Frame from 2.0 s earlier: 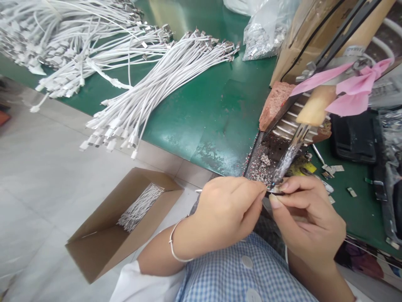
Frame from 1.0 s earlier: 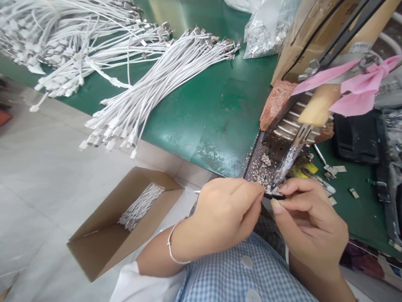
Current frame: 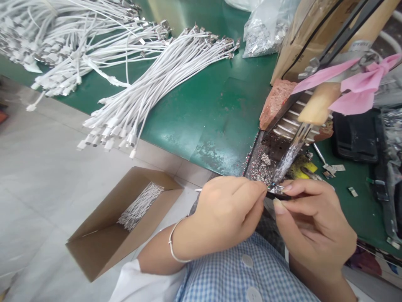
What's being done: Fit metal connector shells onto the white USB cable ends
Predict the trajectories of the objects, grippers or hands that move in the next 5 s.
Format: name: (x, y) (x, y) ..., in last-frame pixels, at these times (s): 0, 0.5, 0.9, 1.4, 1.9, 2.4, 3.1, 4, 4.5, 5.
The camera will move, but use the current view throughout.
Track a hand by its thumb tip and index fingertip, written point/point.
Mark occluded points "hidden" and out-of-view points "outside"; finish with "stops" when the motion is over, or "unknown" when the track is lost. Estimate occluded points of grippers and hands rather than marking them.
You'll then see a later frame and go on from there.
white USB cable with metal connector: (269, 190) (269, 190) (266, 193) (266, 193) (263, 198) (265, 197) (269, 194) stops
thin solder wire: hidden hidden hidden hidden (287, 208) (278, 207) (282, 200) (282, 202) (280, 203) (278, 199)
left hand: (261, 194)/(262, 195) (261, 194)/(263, 197) (256, 197)/(258, 201) (257, 197)/(258, 201) (256, 201)/(259, 204) (258, 200)/(260, 203) (263, 199)/(263, 201) (260, 197)/(262, 199) (260, 199)/(260, 200) (259, 195)/(260, 197)
right hand: (277, 203)/(280, 209) (273, 200)/(276, 202) (272, 202)/(273, 208) (272, 203)/(275, 210) (291, 210)/(295, 212) (277, 212)/(281, 216) (279, 202)/(282, 208) (280, 206)/(287, 215) (277, 207)/(283, 214) (277, 202)/(279, 207)

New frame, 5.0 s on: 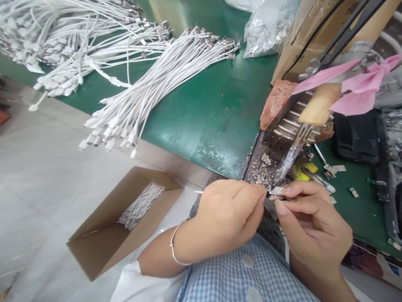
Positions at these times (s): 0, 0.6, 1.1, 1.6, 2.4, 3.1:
white USB cable with metal connector: (269, 192) (269, 193) (270, 192) (270, 192) (269, 192) (264, 201)
thin solder wire: (278, 200) (276, 199) (277, 200) (277, 202) (275, 203) (275, 210)
right hand: (277, 203)/(280, 208) (276, 202)/(277, 204) (276, 203)/(279, 210) (277, 208)/(279, 212) (276, 211)/(279, 215) (276, 215)/(278, 219)

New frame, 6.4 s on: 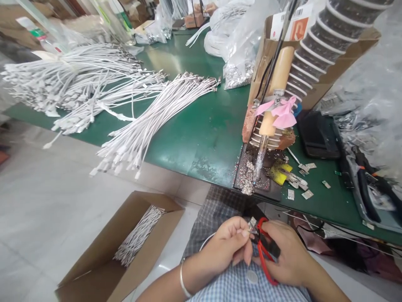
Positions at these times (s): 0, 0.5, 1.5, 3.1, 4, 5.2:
white USB cable with metal connector: (247, 231) (249, 232) (245, 241) (238, 270) (242, 254) (241, 260)
red-handled cutting pliers: (263, 245) (262, 248) (262, 264) hidden (261, 270) (262, 281)
left hand: (247, 227)/(248, 237) (248, 231)/(248, 240) (247, 248)/(242, 256) (234, 276)/(235, 286) (238, 262)/(242, 272) (238, 269)/(241, 280)
right hand: (257, 251)/(259, 238) (259, 250)/(258, 245) (260, 270)/(255, 264) unknown

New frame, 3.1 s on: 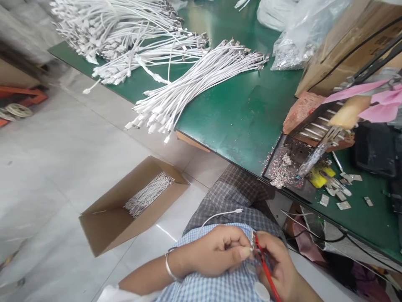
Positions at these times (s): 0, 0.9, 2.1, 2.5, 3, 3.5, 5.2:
white USB cable with metal connector: (252, 247) (259, 236) (259, 240) (252, 236) (256, 234) (255, 232) (269, 205)
red-handled cutting pliers: hidden (271, 251) (271, 260) (284, 249) (269, 248) (268, 244) hidden
left hand: (252, 252)/(244, 260) (258, 241)/(255, 251) (258, 247)/(255, 257) (252, 241)/(255, 252) (255, 239)/(253, 250) (254, 237)/(253, 248) (273, 203)/(269, 212)

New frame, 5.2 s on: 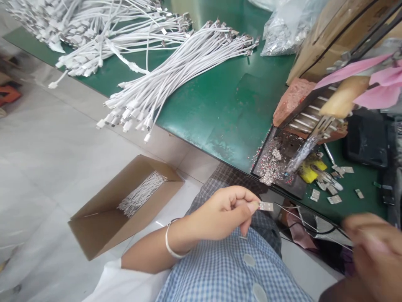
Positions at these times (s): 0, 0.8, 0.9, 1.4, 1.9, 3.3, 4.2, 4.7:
white USB cable with metal connector: (259, 206) (279, 181) (280, 180) (281, 178) (281, 178) (277, 179) (273, 192) (275, 185)
thin solder wire: (317, 231) (289, 186) (288, 185) (286, 182) (286, 183) (283, 184) (285, 197) (285, 191)
left hand: (262, 205)/(259, 213) (278, 178)/(275, 190) (279, 177)/(276, 187) (280, 175)/(279, 185) (278, 177)/(276, 186) (279, 177)/(277, 177) (277, 193)/(274, 177) (279, 180)/(277, 165)
right hand: (349, 222)/(339, 224) (289, 194)/(289, 192) (288, 193)/(289, 192) (286, 190)/(287, 191) (286, 191)/(287, 191) (284, 191)/(284, 192) (285, 202)/(285, 204) (285, 198)/(287, 197)

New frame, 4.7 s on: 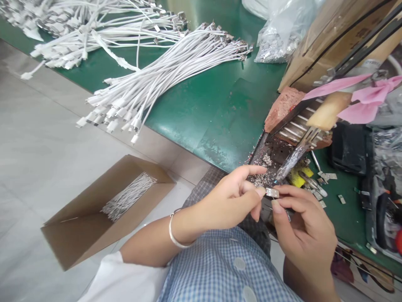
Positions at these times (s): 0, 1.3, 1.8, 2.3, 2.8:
left hand: (268, 189)/(267, 172) (269, 190)/(268, 166) (266, 193)/(265, 163) (264, 194)/(268, 162) (261, 197)/(262, 169)
right hand: (274, 206)/(275, 205) (277, 203)/(278, 203) (274, 196)/(275, 197) (275, 196)/(276, 199) (275, 207)/(276, 208)

